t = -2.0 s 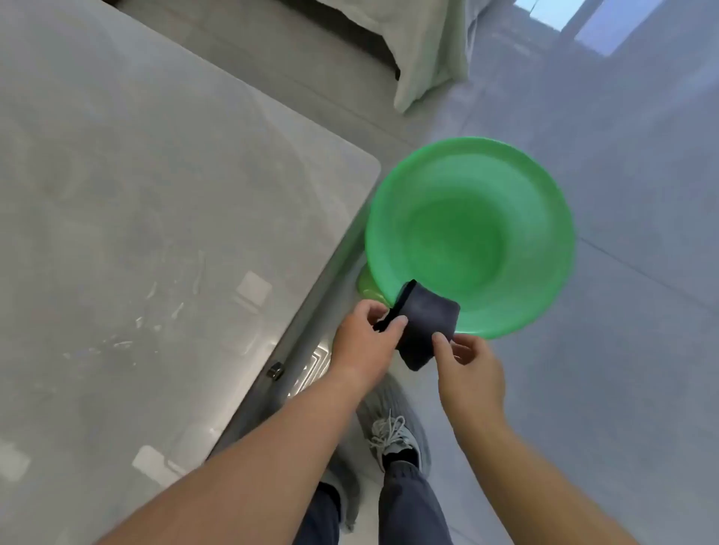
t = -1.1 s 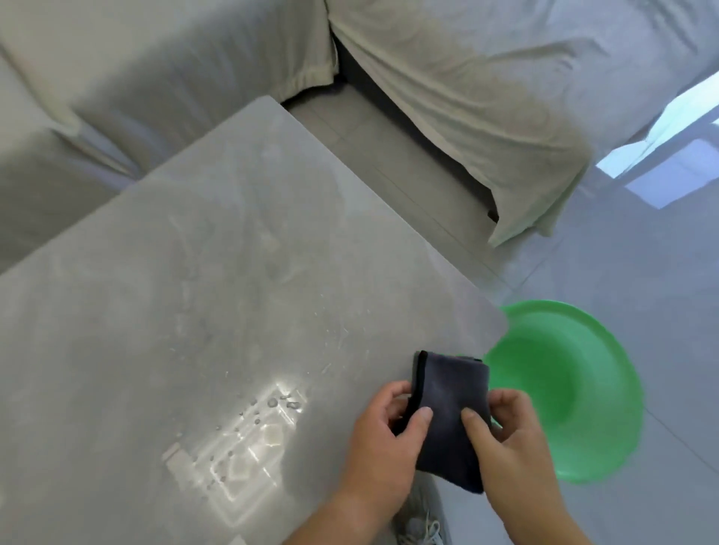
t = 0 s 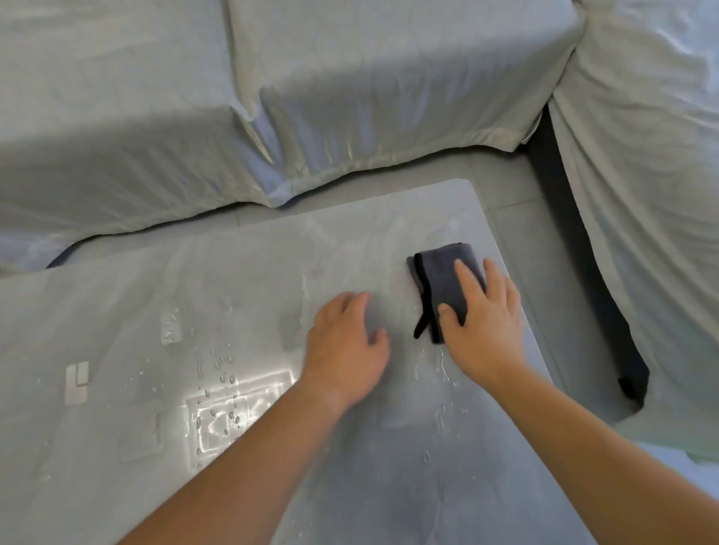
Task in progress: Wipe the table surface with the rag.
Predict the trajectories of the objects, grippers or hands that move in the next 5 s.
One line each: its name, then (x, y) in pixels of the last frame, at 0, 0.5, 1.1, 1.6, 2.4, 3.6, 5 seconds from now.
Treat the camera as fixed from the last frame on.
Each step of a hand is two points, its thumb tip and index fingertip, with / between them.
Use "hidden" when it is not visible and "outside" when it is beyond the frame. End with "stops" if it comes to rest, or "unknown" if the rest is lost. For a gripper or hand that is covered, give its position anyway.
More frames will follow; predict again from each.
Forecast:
dark gray folded rag: (447, 289) (429, 255) (430, 211) (373, 243) (435, 261) (453, 367) (423, 423)
left hand: (380, 324)/(365, 288) (357, 342)/(323, 297) (362, 347)/(324, 298) (358, 349)/(324, 301) (355, 347)/(323, 301) (389, 459)/(340, 378) (369, 456)/(337, 379)
right hand: (445, 305)/(461, 262) (412, 277)/(410, 240) (403, 221)/(412, 188) (358, 267)/(351, 231) (416, 279)/(416, 243) (447, 397)/(435, 354) (419, 460)/(400, 417)

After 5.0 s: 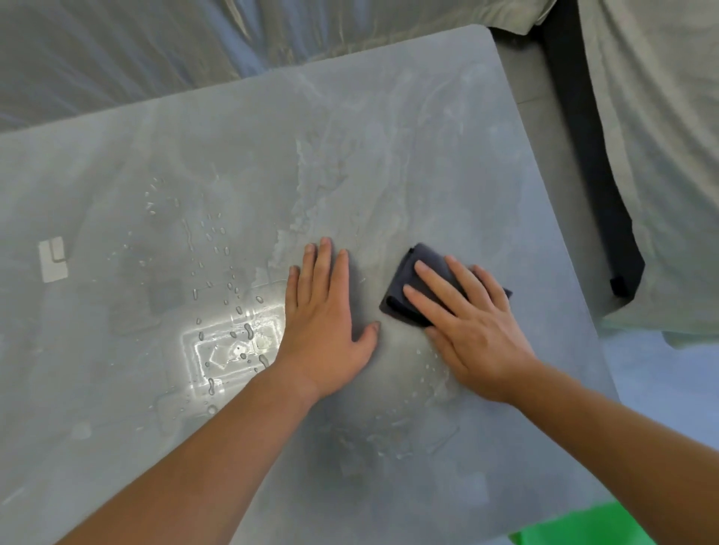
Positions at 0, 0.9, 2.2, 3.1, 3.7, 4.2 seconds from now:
dark gray folded rag: (433, 288) (481, 325) (577, 400) (458, 365) (419, 479) (381, 478)
left hand: (378, 319)/(342, 244) (391, 391)/(386, 317) (457, 407)/(405, 323) (385, 430)/(366, 361) (371, 419)/(363, 363) (311, 384)/(296, 333)
right hand: (429, 323)/(409, 284) (478, 358)/(462, 316) (562, 438)/(558, 389) (443, 397)/(437, 347) (413, 523)/(392, 477) (371, 523)/(355, 473)

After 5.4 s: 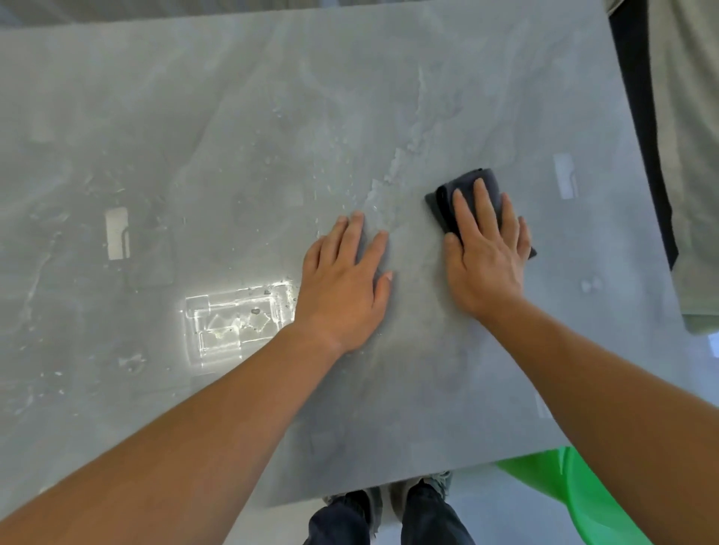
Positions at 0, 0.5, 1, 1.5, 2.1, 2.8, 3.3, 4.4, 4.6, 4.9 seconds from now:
dark gray folded rag: (474, 214) (478, 173) (467, 113) (434, 65) (379, 62) (346, 63) (369, 165) (412, 230) (391, 294) (415, 268)
left hand: (386, 268)/(379, 228) (391, 251)/(376, 215) (366, 182)/(340, 144) (363, 179)/(341, 149) (363, 178)/(342, 147) (314, 178)/(298, 150) (304, 190)/(294, 150) (311, 322)/(305, 272) (312, 332)/(305, 281) (311, 333)/(302, 281)
right hand: (452, 234)/(460, 193) (453, 191)/(460, 154) (443, 140)/(443, 102) (413, 95)/(409, 57) (377, 86)/(361, 56) (332, 95)/(323, 58) (369, 199)/(351, 165) (403, 261)/(395, 223) (386, 330)/(373, 291) (405, 295)/(398, 256)

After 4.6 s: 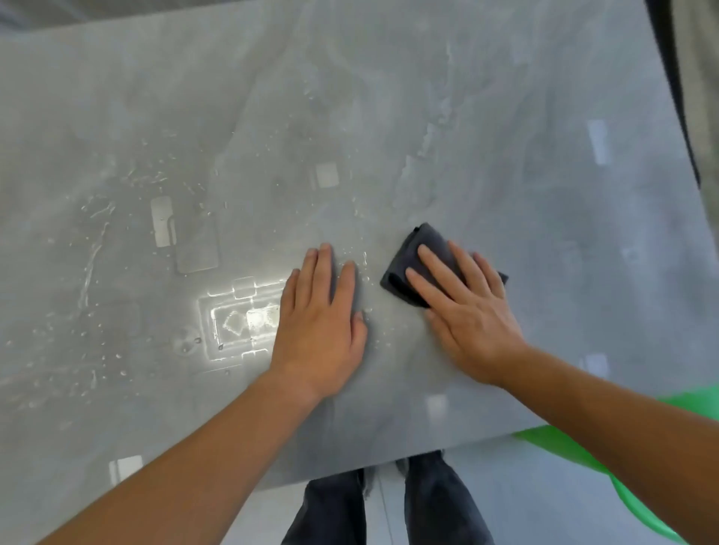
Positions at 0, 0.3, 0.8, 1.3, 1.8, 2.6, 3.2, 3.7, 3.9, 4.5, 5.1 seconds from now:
dark gray folded rag: (433, 267) (455, 240) (462, 314) (408, 356) (340, 344) (332, 226) (324, 221) (308, 150) (315, 82) (268, 87) (203, 58)
left hand: (359, 307)/(347, 258) (357, 308)/(344, 258) (337, 399)/(322, 351) (281, 367)/(258, 321) (264, 369)/(258, 326) (245, 284)/(227, 243) (254, 212)/(232, 165) (242, 209)/(222, 156) (248, 210)/(229, 166) (161, 149)/(133, 108) (150, 146)/(133, 107)
right hand: (429, 302)/(413, 265) (445, 268)/(436, 230) (459, 350)/(444, 306) (396, 394)/(389, 345) (330, 382)/(318, 337) (317, 258)/(313, 215) (322, 260)/(303, 225) (310, 182)/(290, 149) (299, 112)/(294, 71) (263, 125)/(251, 90) (207, 92)/(188, 58)

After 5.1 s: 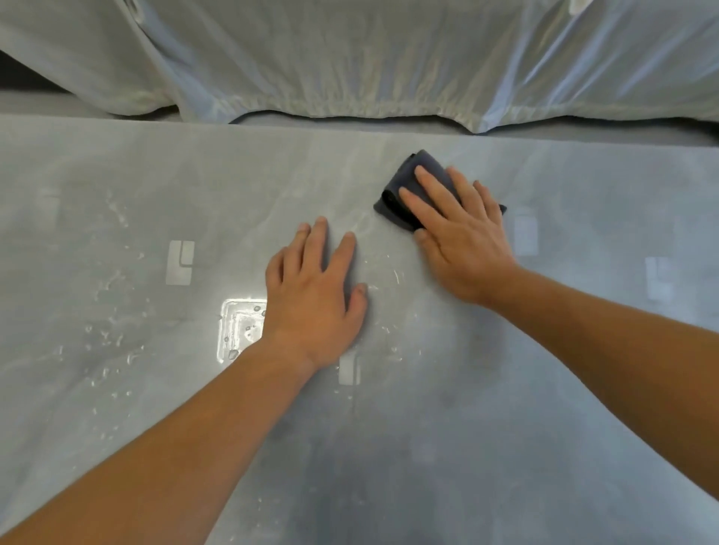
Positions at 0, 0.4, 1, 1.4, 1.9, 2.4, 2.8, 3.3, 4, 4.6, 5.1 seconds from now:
dark gray folded rag: (427, 194) (404, 217) (445, 230) (447, 292) (443, 331) (467, 395) (439, 464) outside outside outside (278, 508)
left hand: (360, 280)/(347, 230) (343, 281)/(331, 230) (340, 284)/(330, 233) (333, 352)/(328, 296) (331, 448)/(325, 384) (328, 518)/(323, 448) outside/(311, 536) outside outside/(165, 537) outside/(173, 532) outside/(160, 541)
right hand: (422, 227)/(408, 187) (404, 256)/(382, 220) (428, 255)/(427, 213) (430, 325)/(426, 281) (425, 363)/(425, 315) (451, 425)/(450, 375) (431, 497)/(419, 449) outside outside outside outside/(264, 485)

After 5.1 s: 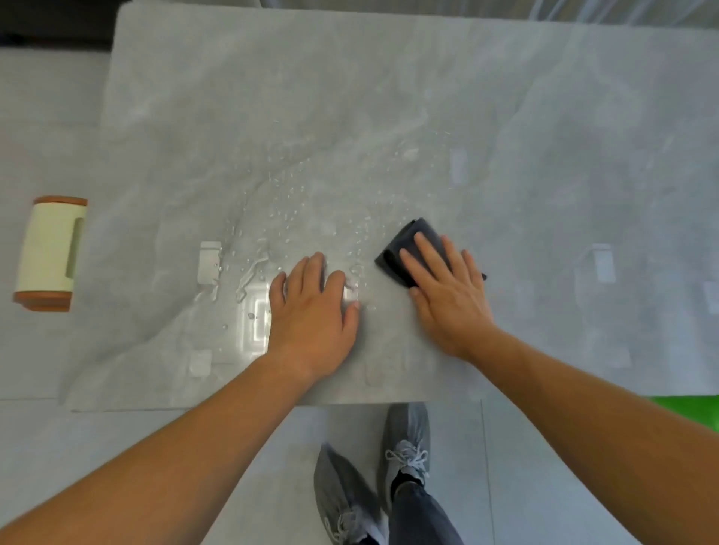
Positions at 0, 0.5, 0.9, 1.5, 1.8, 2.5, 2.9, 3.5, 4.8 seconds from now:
dark gray folded rag: (422, 260) (461, 164) (446, 138) (433, 63) (410, 76) (347, 56) (359, 58) (386, 130) (386, 202)
left hand: (351, 298)/(343, 278) (368, 196)/(357, 166) (369, 157)/(357, 135) (360, 148)/(354, 143) (333, 123)/(325, 105) (313, 113)/(309, 96) (316, 119)/(306, 94) (325, 176)/(320, 151) (320, 275)/(318, 246)
right hand: (417, 285)/(408, 250) (445, 183)/(447, 153) (439, 163)/(431, 134) (419, 82)/(420, 53) (405, 100)/(395, 77) (344, 81)/(331, 59) (350, 86)/(343, 61) (390, 156)/(373, 132) (386, 229)/(371, 201)

